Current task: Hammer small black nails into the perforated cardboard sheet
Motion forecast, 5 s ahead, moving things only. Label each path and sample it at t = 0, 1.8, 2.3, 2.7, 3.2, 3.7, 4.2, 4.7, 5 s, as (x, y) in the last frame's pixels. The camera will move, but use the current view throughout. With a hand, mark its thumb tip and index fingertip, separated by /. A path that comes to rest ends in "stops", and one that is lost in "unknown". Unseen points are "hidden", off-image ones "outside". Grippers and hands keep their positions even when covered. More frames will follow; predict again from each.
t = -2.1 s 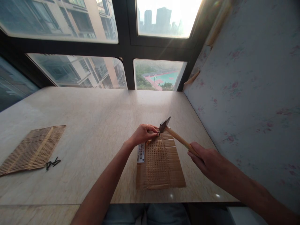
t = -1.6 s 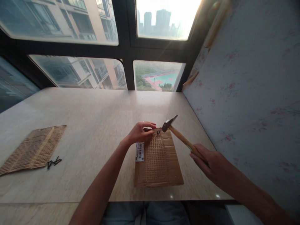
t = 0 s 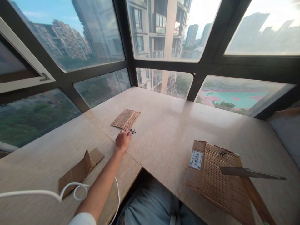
small black nail: hidden (203, 135) (207, 134) (219, 143) (219, 148) (220, 143) (220, 147) stops
left hand: (130, 133)/(129, 133) (202, 136)/(204, 134) (211, 137)/(208, 137) (222, 145)/(218, 144) (217, 147)/(220, 147) (220, 144)/(219, 144) (219, 147)/(219, 147) stops

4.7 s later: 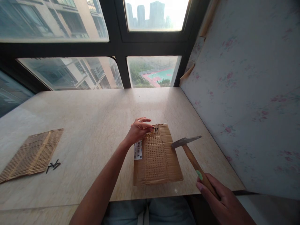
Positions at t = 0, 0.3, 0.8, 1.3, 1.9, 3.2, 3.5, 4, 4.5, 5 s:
hammer with wooden handle: (194, 164) (194, 164) (194, 164) (194, 163) (195, 163) (171, 136) (171, 136) (170, 138) (169, 138) (171, 137)
right hand: (198, 181)/(196, 184) (198, 181)/(198, 187) (197, 182)/(197, 186) (197, 181)/(197, 186) (198, 180)/(198, 186) (177, 150)/(179, 155) stops

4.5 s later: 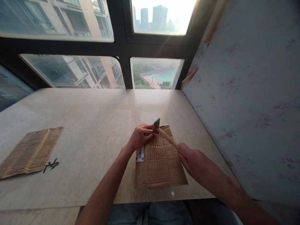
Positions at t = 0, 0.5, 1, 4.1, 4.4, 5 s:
hammer with wooden handle: (172, 141) (174, 140) (179, 140) hidden (192, 171) (191, 170)
small black nail: hidden hidden hidden (138, 133) (151, 130) (153, 129)
left hand: (156, 134)/(157, 135) (155, 134)/(157, 133) (154, 134)/(156, 134) (139, 136)/(138, 135) (152, 131)/(152, 130) (153, 131)/(153, 130)
right hand: (179, 152)/(181, 158) (180, 151)/(183, 157) (184, 153)/(187, 159) unknown

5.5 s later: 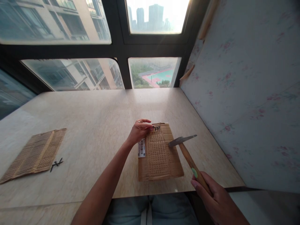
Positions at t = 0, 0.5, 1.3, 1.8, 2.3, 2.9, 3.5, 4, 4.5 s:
hammer with wooden handle: (190, 161) (190, 161) (178, 140) (170, 138) (172, 134) (171, 137) (170, 136) (170, 134) (177, 137)
right hand: (191, 181)/(193, 186) (191, 180)/(193, 186) (180, 154)/(182, 160) (174, 149)/(176, 153) (175, 145)/(177, 150) (175, 147)/(177, 152) (176, 147)/(178, 152) (176, 145)/(179, 151) (179, 149)/(183, 155)

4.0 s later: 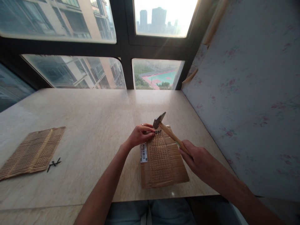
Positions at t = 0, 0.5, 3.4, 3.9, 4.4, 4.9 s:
hammer with wooden handle: (174, 137) (180, 141) hidden hidden hidden (191, 175)
left hand: (155, 135)/(155, 133) (157, 134)/(158, 133) (151, 128)/(151, 128) (153, 132)/(154, 130) stops

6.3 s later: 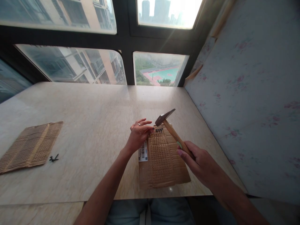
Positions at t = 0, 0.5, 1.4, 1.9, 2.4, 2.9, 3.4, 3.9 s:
hammer with wooden handle: (176, 137) (177, 138) (173, 141) (171, 140) (173, 140) (172, 139) (185, 140) (192, 153)
left hand: (152, 130)/(154, 130) (152, 131)/(155, 131) (152, 132)/(155, 133) (153, 132)/(156, 133) (153, 132)/(156, 133) (153, 132)/(155, 131) (151, 134)/(154, 128) (143, 142)/(136, 134)

